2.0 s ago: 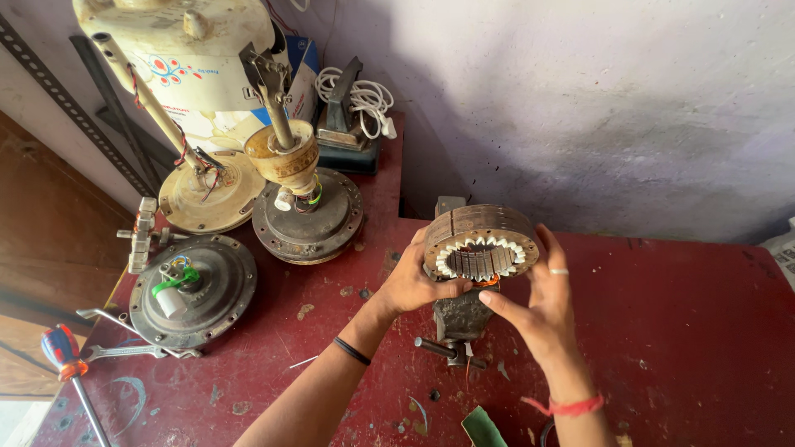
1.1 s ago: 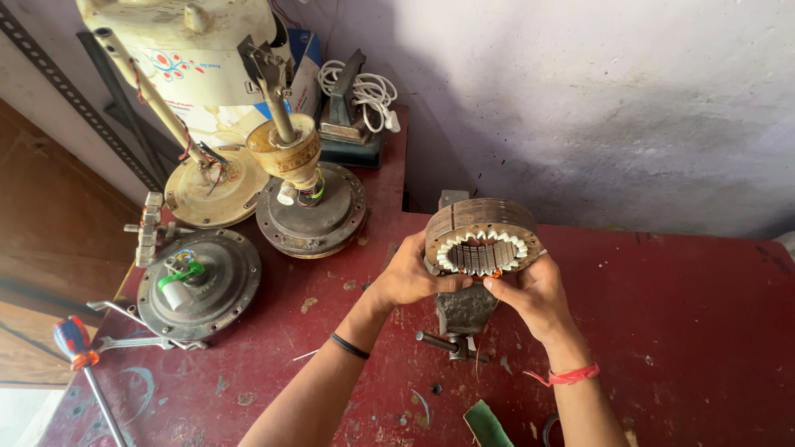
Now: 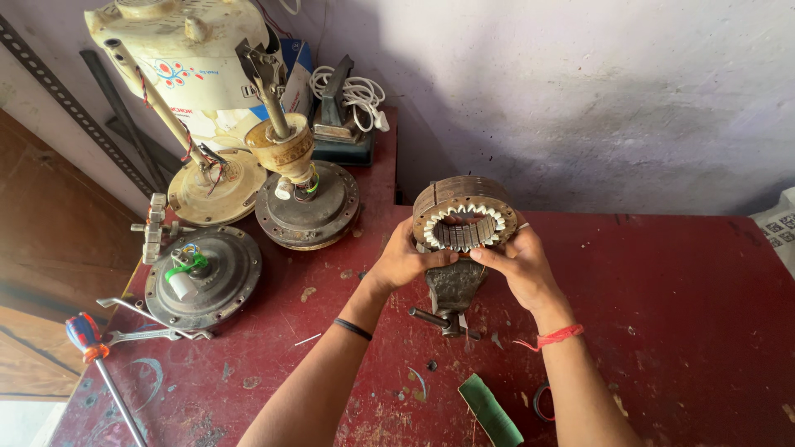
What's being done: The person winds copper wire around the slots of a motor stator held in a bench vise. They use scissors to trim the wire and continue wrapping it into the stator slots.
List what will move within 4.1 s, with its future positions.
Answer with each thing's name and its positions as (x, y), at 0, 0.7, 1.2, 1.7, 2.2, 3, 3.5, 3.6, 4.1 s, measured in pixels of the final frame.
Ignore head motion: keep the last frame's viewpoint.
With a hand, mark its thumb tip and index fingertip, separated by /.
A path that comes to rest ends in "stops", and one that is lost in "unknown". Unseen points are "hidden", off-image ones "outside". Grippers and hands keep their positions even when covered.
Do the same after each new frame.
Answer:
left hand: (456, 261)/(456, 223) (458, 256)/(453, 218) (456, 258)/(453, 212) (453, 258)/(452, 201) (455, 259)/(451, 210) stops
right hand: (474, 252)/(481, 208) (476, 248)/(483, 205) (475, 248)/(483, 202) (475, 251)/(484, 205) (486, 270)/(510, 238) (459, 269)/(464, 253) (447, 273)/(460, 251) (445, 272)/(458, 250) (460, 283)/(464, 253)

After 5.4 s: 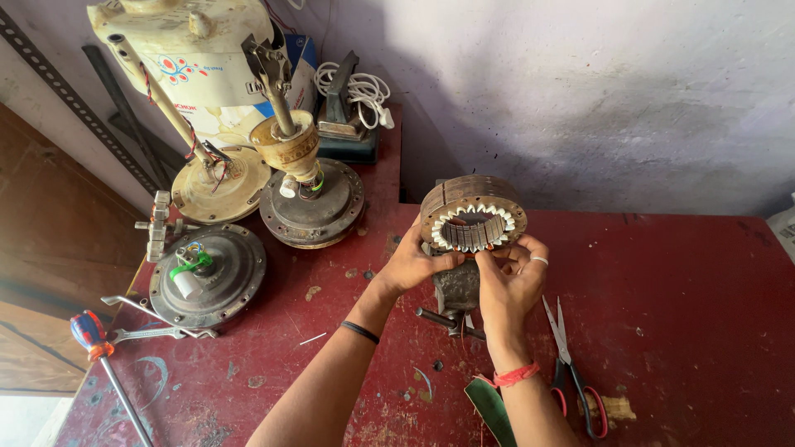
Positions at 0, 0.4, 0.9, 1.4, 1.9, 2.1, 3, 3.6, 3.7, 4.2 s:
right hand: (483, 251)/(511, 235) (532, 297)/(540, 286) (521, 339)/(529, 319) (481, 249)/(502, 194) (481, 245)/(485, 207) (481, 250)/(496, 211) (496, 294)/(499, 293) (498, 322)/(515, 284) (507, 286)/(538, 242) (484, 250)/(510, 199)

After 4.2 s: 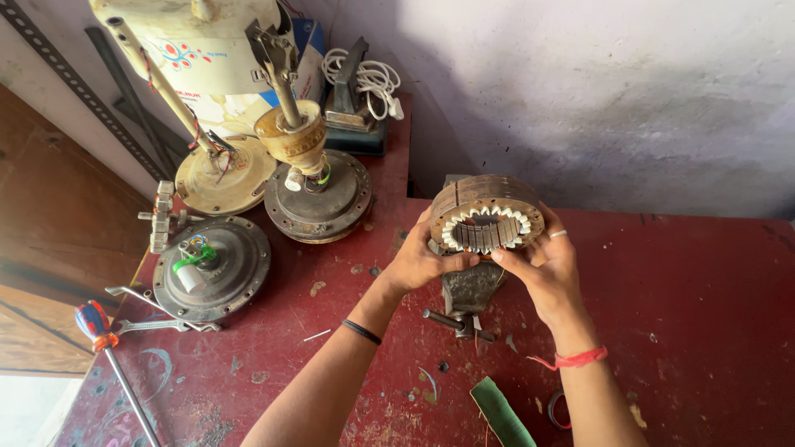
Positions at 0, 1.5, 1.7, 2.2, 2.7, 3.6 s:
left hand: (477, 263)/(471, 204) (483, 264)/(478, 210) (485, 262)/(479, 210) (484, 262)/(477, 209) (483, 263)/(479, 211) (416, 246)/(416, 240)
right hand: (497, 254)/(525, 201) (503, 253)/(503, 213) (502, 253)/(502, 212) (500, 252)/(497, 217) (497, 250)/(498, 219) (525, 292)/(531, 255)

